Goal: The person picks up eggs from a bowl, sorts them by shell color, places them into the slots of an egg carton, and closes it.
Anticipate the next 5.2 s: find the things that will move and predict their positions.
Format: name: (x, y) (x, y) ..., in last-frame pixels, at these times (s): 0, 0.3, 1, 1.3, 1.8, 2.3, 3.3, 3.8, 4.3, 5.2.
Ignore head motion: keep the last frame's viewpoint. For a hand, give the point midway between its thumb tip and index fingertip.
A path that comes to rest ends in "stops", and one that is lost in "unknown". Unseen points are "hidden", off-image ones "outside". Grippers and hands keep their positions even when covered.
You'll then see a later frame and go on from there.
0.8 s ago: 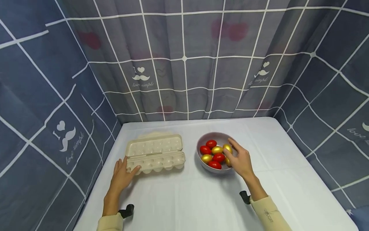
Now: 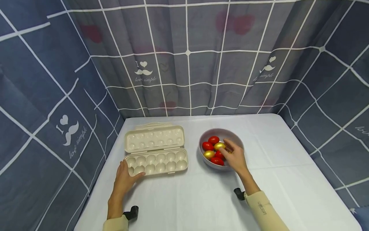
red egg: (208, 146) (208, 146) (208, 146) (205, 146) (204, 146) (206, 143) (158, 156) (150, 157) stops
right hand: (221, 145) (215, 145) (207, 145) (204, 145) (203, 147) (205, 142) (154, 157) (146, 160) (147, 160) (187, 151)

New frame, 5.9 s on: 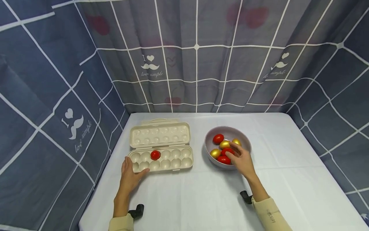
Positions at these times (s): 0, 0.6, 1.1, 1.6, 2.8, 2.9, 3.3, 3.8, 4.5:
red egg: (227, 152) (224, 151) (221, 151) (216, 151) (172, 152) (169, 152) (166, 154) stops
right hand: (227, 149) (225, 149) (219, 151) (215, 151) (171, 152) (167, 153) (162, 153) (161, 156) (178, 149)

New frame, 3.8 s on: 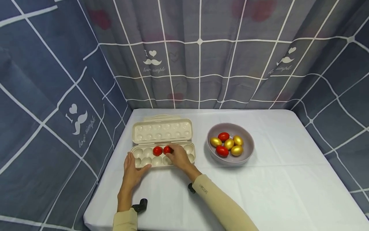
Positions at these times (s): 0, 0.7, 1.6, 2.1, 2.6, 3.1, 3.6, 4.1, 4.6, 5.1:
red egg: (222, 151) (222, 151) (222, 151) (224, 150) (219, 149) (218, 149) (217, 144) (211, 138) (187, 147) (181, 148)
right hand: (163, 153) (180, 146) (221, 142) (221, 146) (216, 149) (215, 150) (215, 145) (209, 140) (184, 148) (178, 151)

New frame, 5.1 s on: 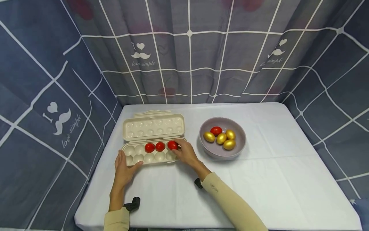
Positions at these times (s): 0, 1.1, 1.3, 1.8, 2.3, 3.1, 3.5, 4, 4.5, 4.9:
red egg: (216, 130) (216, 130) (216, 130) (216, 130) (216, 130) (215, 129) (213, 129) (210, 132) (208, 134) (208, 134)
right hand: (170, 147) (171, 144) (174, 143) (205, 130) (218, 131) (216, 130) (213, 128) (207, 130) (206, 132) (204, 134)

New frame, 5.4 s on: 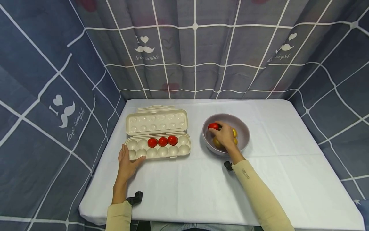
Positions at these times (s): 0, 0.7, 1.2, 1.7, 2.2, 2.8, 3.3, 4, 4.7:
red egg: (214, 127) (205, 125) (186, 133) (183, 139) stops
right hand: (211, 126) (203, 125) (183, 134) (179, 139) (179, 139) (179, 139) (182, 141) (200, 141) (218, 137)

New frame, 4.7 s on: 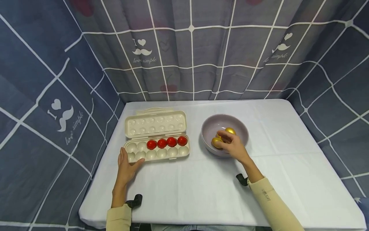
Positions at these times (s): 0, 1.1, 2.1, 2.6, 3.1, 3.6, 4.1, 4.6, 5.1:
gold egg: (217, 142) (215, 142) (210, 140) (210, 137) (196, 139) (179, 146) (162, 150) (152, 153) (150, 154)
right hand: (216, 138) (215, 138) (208, 140) (209, 138) (196, 139) (176, 147) (159, 152) (149, 154) (148, 156)

